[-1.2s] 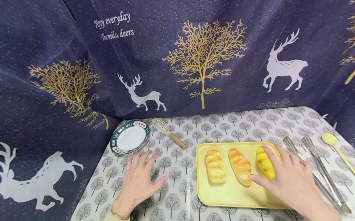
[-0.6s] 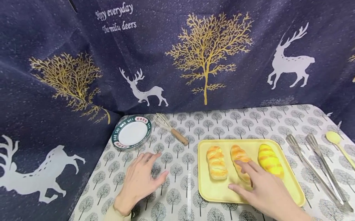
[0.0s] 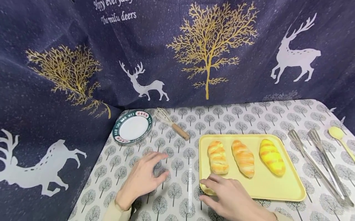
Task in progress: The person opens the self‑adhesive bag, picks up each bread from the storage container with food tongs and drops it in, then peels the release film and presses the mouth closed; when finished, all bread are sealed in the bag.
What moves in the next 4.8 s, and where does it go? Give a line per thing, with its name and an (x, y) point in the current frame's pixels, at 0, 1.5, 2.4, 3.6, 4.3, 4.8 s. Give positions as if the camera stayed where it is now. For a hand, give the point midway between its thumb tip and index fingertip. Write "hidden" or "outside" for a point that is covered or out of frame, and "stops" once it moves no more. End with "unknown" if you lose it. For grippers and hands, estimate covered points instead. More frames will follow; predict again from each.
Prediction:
left hand: (168, 165) (181, 185) (180, 181) unknown
right hand: (198, 191) (188, 200) stops

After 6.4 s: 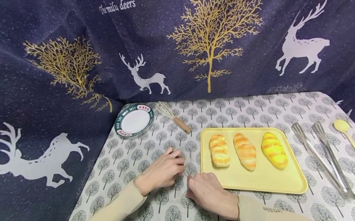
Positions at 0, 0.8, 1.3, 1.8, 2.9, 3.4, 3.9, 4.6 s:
left hand: (177, 175) (175, 174) (177, 174) (173, 171) (171, 167) stops
right hand: (189, 194) (176, 177) (165, 182) (168, 175) (207, 175) (263, 163) (317, 149) (335, 151)

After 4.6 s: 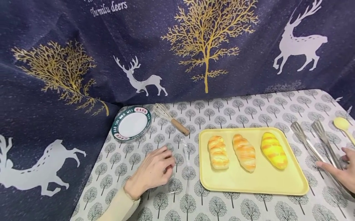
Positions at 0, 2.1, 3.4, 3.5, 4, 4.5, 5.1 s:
metal food tongs: (324, 156) (317, 162) (241, 187) (241, 185) (241, 183) (243, 181) (225, 181)
pale orange ridged bread roll: (218, 153) (218, 153) (218, 153) (219, 151) (219, 152) (220, 151) (197, 157)
right hand: (336, 150) (324, 169) (246, 195) (247, 194) (247, 193) (249, 193) (239, 195)

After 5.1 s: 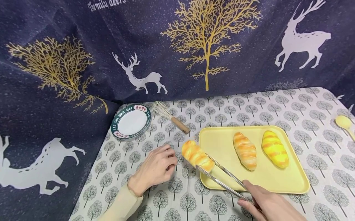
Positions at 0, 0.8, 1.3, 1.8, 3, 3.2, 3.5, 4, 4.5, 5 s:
metal food tongs: (226, 180) (219, 178) (219, 180) (220, 176) (213, 169) (209, 167) (207, 168) (209, 175) (212, 173) (204, 170)
pale orange ridged bread roll: (197, 156) (189, 154) (190, 161) (186, 164) (179, 160) (176, 157) (173, 154) (179, 162) (180, 163) (166, 156)
left hand: (170, 168) (170, 169) (170, 167) (175, 169) (173, 175) (173, 176) (171, 176) (168, 174) (168, 173) (173, 179)
right hand: (240, 194) (235, 193) (233, 194) (231, 182) (220, 174) (217, 170) (212, 175) (213, 183) (217, 176) (208, 173)

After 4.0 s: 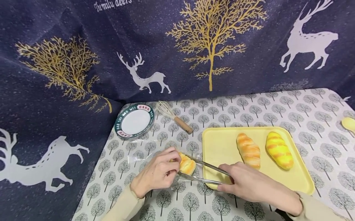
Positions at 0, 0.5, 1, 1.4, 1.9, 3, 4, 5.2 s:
metal food tongs: (212, 175) (215, 173) (207, 170) (202, 170) (206, 171) (219, 176) (265, 180) (274, 180)
pale orange ridged bread roll: (183, 162) (183, 162) (170, 155) (167, 154) (170, 155) stops
left hand: (172, 173) (172, 173) (177, 178) (179, 179) (173, 172) (174, 171) (176, 171) (177, 171)
right hand: (217, 184) (220, 176) (212, 173) (206, 178) (211, 181) (223, 186) (271, 195) (280, 191)

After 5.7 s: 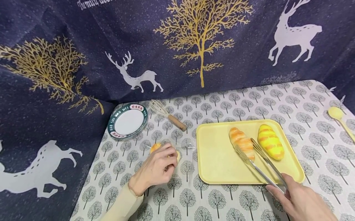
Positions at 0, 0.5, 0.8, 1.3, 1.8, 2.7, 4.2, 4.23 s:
metal food tongs: (267, 171) (268, 170) (266, 168) (255, 174) (237, 175) (217, 165) (202, 165) (202, 165)
tapered orange striped bread: (242, 145) (242, 143) (239, 141) (224, 152) (204, 160) (186, 156) (175, 159) (175, 159)
right hand: (273, 186) (276, 184) (275, 184) (267, 186) (248, 184) (227, 176) (207, 169) (207, 169)

